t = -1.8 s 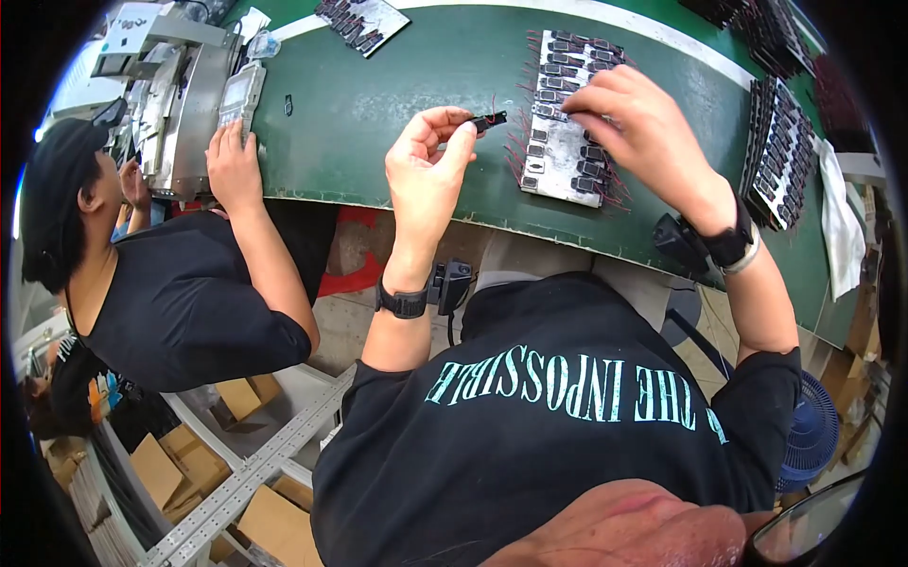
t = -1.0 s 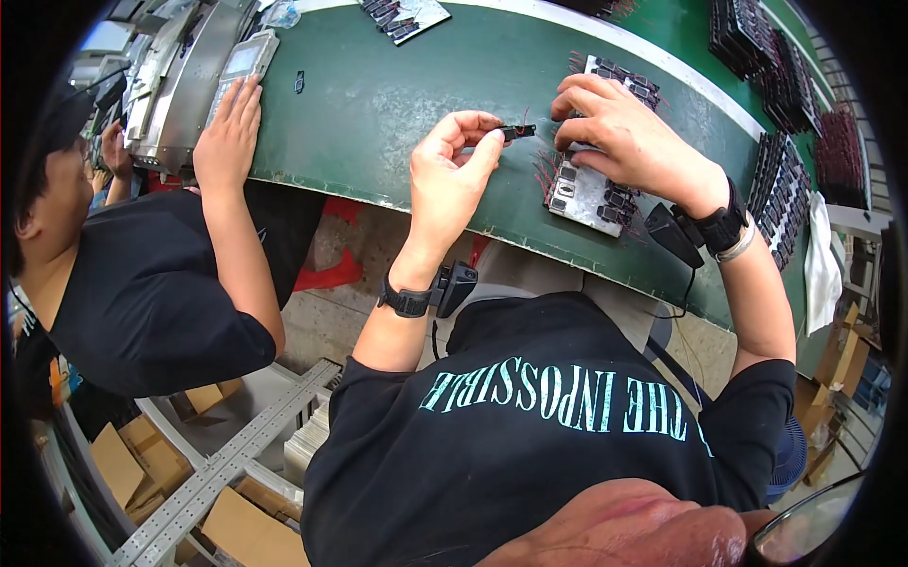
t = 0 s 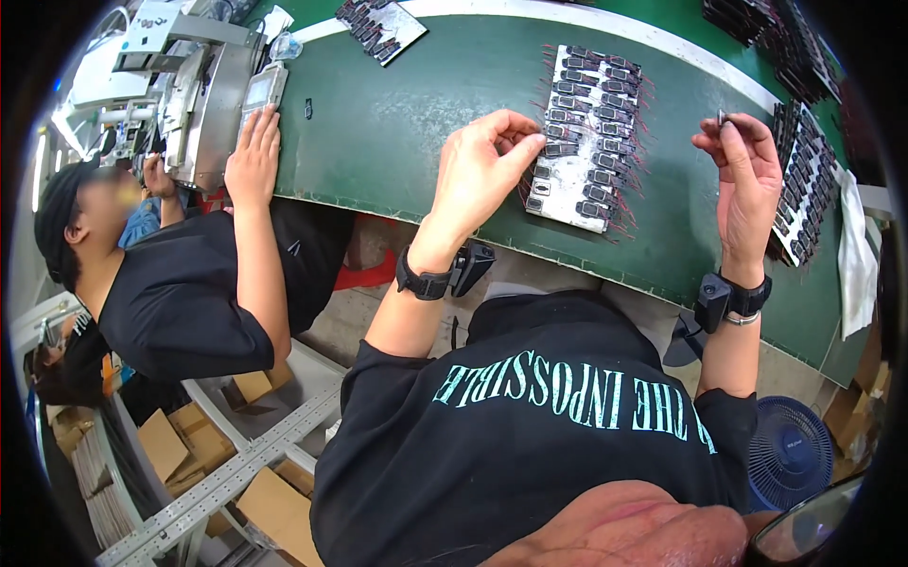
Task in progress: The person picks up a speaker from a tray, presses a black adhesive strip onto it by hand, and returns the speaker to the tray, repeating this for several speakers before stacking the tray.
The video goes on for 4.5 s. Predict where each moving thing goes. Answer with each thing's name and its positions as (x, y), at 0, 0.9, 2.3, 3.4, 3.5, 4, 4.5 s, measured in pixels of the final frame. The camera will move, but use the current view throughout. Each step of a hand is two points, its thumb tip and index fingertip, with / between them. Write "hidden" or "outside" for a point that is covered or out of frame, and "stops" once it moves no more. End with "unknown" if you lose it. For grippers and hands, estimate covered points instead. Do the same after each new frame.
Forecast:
black speaker with red wires: (308, 108) (308, 108) hidden (670, 148) (678, 143) stops
small black adhesive piece: (721, 120) (707, 115) (644, 149) (662, 144) (670, 141) (664, 138) (660, 143)
left hand: (536, 141)/(530, 134) (371, 103)/(360, 103) (603, 162)/(608, 155) (636, 160)/(635, 128) (641, 157)/(641, 125) (633, 152)/(634, 120) (639, 158)/(642, 129)
right hand: (732, 137)/(727, 109) (714, 135)/(707, 107) (658, 155)/(643, 148) (675, 149)/(666, 132) (681, 149)/(672, 132) (671, 153)/(665, 132) (671, 152)/(667, 140)

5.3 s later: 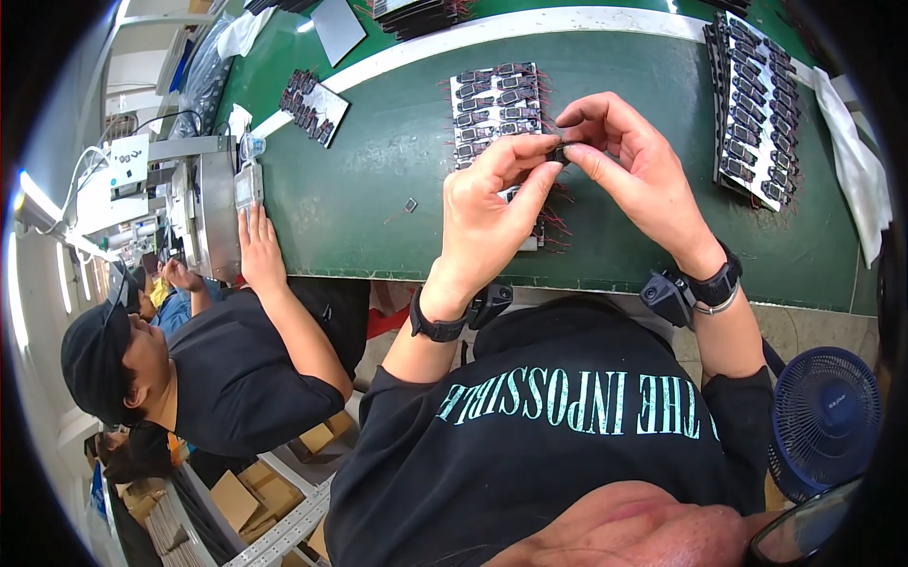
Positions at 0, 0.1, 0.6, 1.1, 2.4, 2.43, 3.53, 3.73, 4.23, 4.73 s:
black speaker with red wires: (556, 155) (554, 155) (541, 156) (521, 230) (392, 208) (392, 208) (483, 200) stops
small black adhesive piece: hidden hidden hidden (464, 211) hidden hidden (634, 70) (629, 59) (613, 80) (606, 92)
left hand: (551, 169)/(547, 144) (548, 167)/(545, 145) (541, 165)/(533, 149) (516, 227)/(506, 219) (393, 214)/(389, 206) (393, 214)/(389, 206) (396, 190)/(394, 185) (379, 203)/(374, 200) (409, 165)/(405, 164) (294, 150)/(313, 161)
right hand: (572, 153)/(564, 121) (571, 156)/(561, 124) (567, 159)/(558, 145) (542, 218)/(527, 207) (483, 198)/(473, 187) (483, 197)/(473, 186) (648, 78)/(636, 53) (648, 70)/(641, 47) (628, 84)/(626, 71) (625, 81)/(622, 69)

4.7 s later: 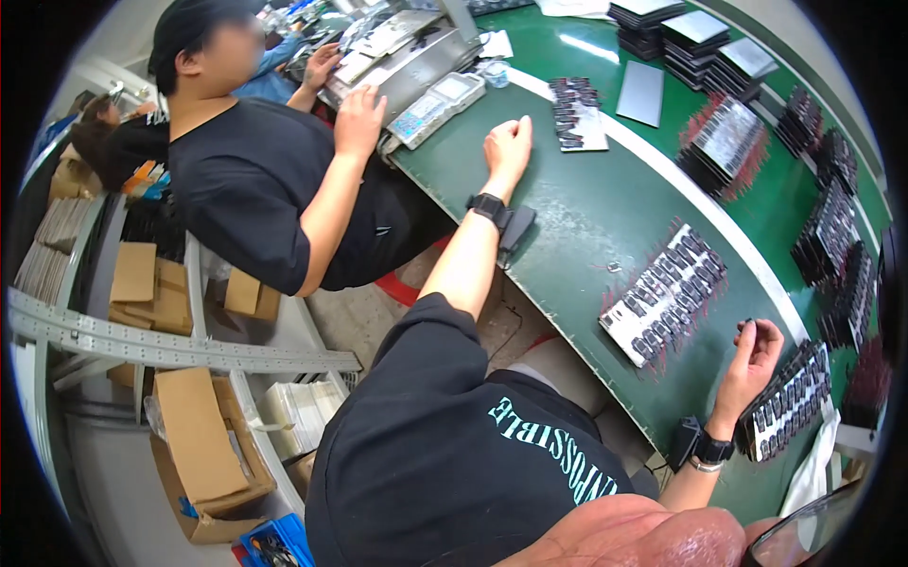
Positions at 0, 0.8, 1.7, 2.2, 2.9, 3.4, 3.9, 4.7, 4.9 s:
small black adhesive piece: (742, 326) (747, 321) (770, 313) (746, 307) hidden hidden hidden hidden hidden
left hand: (530, 118)/(526, 139) (527, 117)/(526, 139) (531, 181)/(524, 177) (498, 228)/(503, 195) (548, 213)/(543, 183) (551, 197)/(549, 169) (537, 194)/(535, 166) (545, 197)/(543, 168) (534, 213)/(530, 181)
right hand: (751, 329)/(755, 321) (756, 321)/(757, 316) (766, 317)/(768, 302) (741, 308)/(744, 296) (734, 304)/(733, 293) (733, 301)/(730, 295) (725, 300)/(726, 298) (719, 299)/(720, 296) (721, 296)/(721, 291)

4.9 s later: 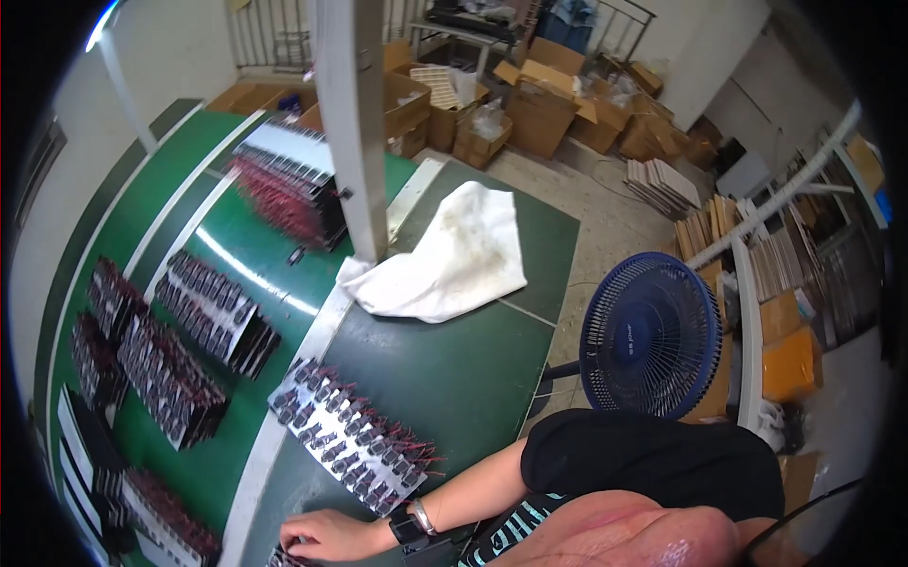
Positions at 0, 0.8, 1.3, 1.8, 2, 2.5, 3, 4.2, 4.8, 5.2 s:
small black adhesive piece: hidden (292, 518) (292, 504) outside outside outside outside hidden hidden hidden
left hand: outside outside outside outside outside/(261, 566) outside outside outside outside outside
right hand: (295, 554)/(290, 545) (294, 518)/(288, 513) (295, 505)/(287, 501) outside/(257, 563) outside/(265, 566) outside/(281, 563) outside outside outside outside

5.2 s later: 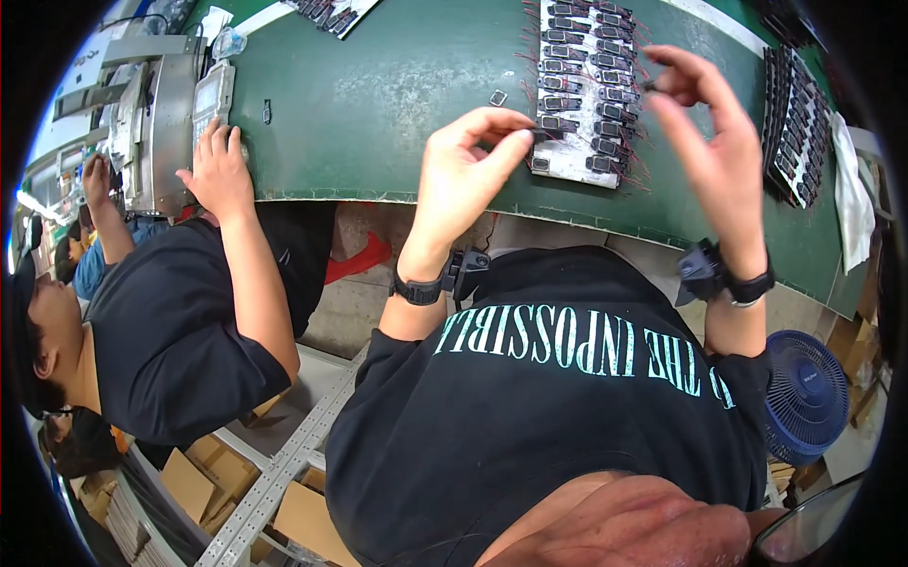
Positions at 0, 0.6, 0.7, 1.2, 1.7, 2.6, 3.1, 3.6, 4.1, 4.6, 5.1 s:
black speaker with red wires: (267, 111) (267, 111) (267, 111) (267, 109) (399, 45) (659, 73) (662, 89) (654, 89) (646, 79) (650, 92) (650, 90)
small black adhesive piece: (651, 86) (680, 50) (686, 40) (674, 58) (662, 62) (643, 75) (643, 94) (639, 92) (633, 82) (638, 95) (634, 93)
left hand: (518, 131)/(515, 119) (513, 128)/(506, 118) (472, 119)/(464, 115) (276, 116)/(267, 126) (395, 65)/(380, 55) (621, 94)/(623, 59) (623, 103)/(625, 75) (622, 104)/(621, 80) (612, 96)/(610, 75) (610, 105)/(615, 81) (613, 104)/(616, 81)
right hand: (649, 109)/(647, 80) (690, 57)/(678, 38) (701, 53)/(691, 35) (684, 66)/(676, 48) (674, 63)/(667, 51) (655, 87)/(650, 74) (648, 98)/(637, 83) stops

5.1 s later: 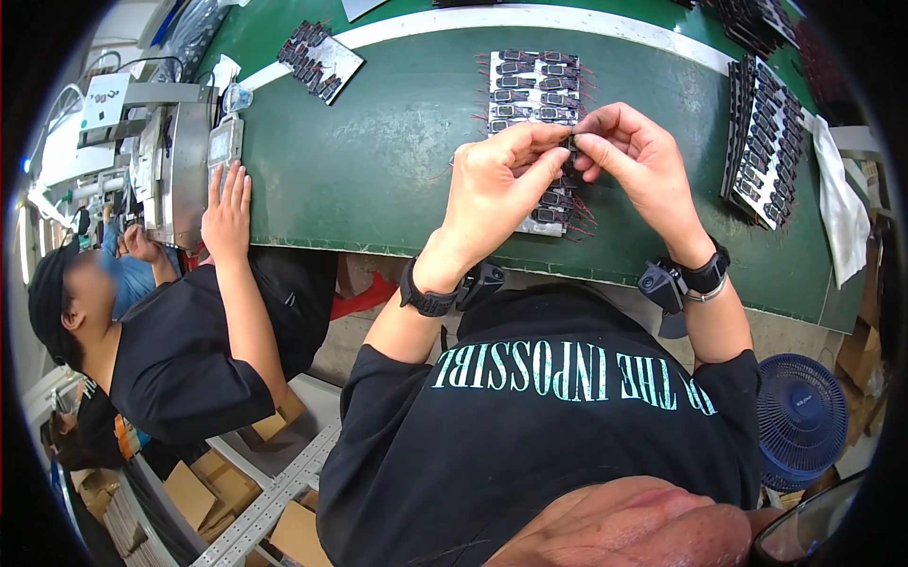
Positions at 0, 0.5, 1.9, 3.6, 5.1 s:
black speaker with red wires: (569, 145) (560, 146) (442, 196) hidden (501, 217)
small black adhesive piece: hidden hidden (495, 214) (678, 110) (655, 118)
left hand: (557, 155)/(561, 132) (556, 153)/(557, 142) (436, 210)/(431, 198) (540, 234)/(549, 207) (553, 128)/(558, 75)
right hand: (585, 141)/(578, 131) (576, 147)/(573, 126) (513, 213)/(512, 208) (685, 121)/(664, 100) (658, 128)/(641, 114)

